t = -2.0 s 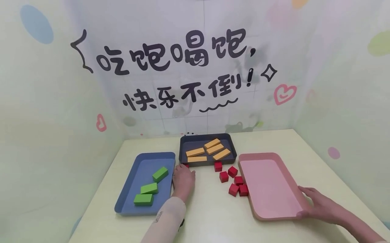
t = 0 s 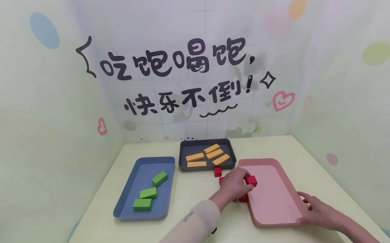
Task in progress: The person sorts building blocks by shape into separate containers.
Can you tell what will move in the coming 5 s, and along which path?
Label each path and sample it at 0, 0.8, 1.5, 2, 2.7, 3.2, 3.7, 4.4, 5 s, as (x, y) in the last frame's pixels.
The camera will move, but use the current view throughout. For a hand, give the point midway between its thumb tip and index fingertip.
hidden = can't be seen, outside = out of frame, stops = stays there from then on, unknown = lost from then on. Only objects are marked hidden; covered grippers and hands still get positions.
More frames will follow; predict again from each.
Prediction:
red cube block: (252, 181) (263, 192) (270, 204) (269, 209) stops
left hand: (246, 182) (257, 194) (264, 206) (264, 201) (237, 178) (215, 170) (208, 170) (211, 170) (211, 173)

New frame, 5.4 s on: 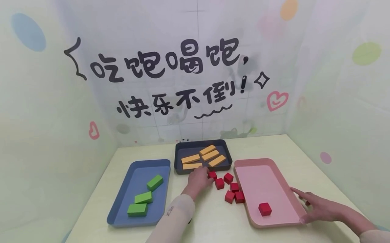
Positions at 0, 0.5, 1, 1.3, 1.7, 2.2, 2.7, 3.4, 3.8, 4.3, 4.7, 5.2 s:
red cube block: (212, 176) (209, 172) (229, 170) (246, 177) (259, 186) (258, 201) stops
left hand: (205, 177) (203, 174) (222, 171) (238, 177) (252, 188) (253, 185) (236, 176) (215, 175) (216, 181) (214, 182) (214, 182) (215, 177)

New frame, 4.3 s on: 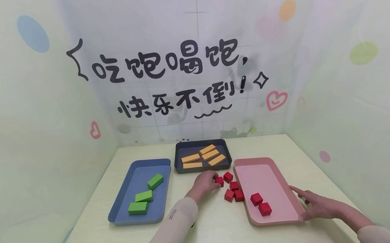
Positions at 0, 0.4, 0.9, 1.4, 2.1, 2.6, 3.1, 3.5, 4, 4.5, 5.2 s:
red cube block: (219, 182) (218, 181) (219, 177) (230, 171) (252, 177) (258, 181) (256, 190) stops
left hand: (214, 181) (213, 181) (215, 176) (225, 171) (247, 178) (254, 181) (251, 178) (241, 175) (223, 179) (224, 191) (224, 194)

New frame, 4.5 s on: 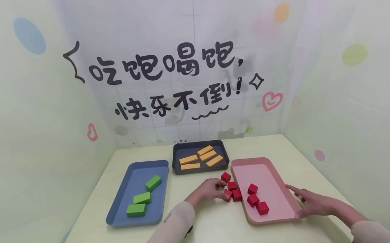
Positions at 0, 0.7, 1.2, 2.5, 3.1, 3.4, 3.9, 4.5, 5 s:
red cube block: (227, 196) (227, 194) (227, 194) (228, 178) (233, 177) (234, 177) (239, 171) (247, 173) (246, 174)
left hand: (222, 191) (222, 194) (221, 194) (224, 178) (228, 176) (229, 176) (235, 171) (243, 172) (242, 172)

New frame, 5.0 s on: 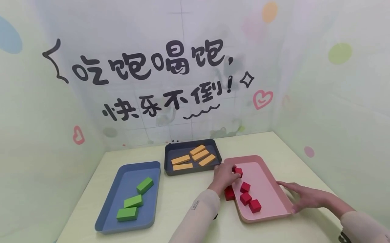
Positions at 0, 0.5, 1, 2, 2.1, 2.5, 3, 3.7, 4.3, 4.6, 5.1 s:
red cube block: (219, 178) (219, 178) (219, 178) (219, 176) (219, 176) (218, 179) (214, 178) (216, 172) (222, 168) (225, 167) (229, 164)
left hand: (234, 171) (229, 166) (219, 165) (215, 174) (215, 175) (212, 178) (209, 178) (210, 171) (216, 168) (219, 167) (224, 164)

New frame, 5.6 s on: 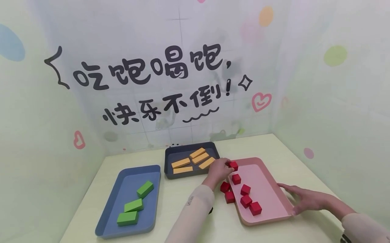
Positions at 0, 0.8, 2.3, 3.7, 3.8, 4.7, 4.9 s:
red cube block: (225, 187) (225, 187) (225, 187) (221, 181) (221, 179) (231, 173) (233, 173)
left hand: (227, 166) (226, 165) (218, 182) (216, 181) (216, 178) (226, 172) (229, 173)

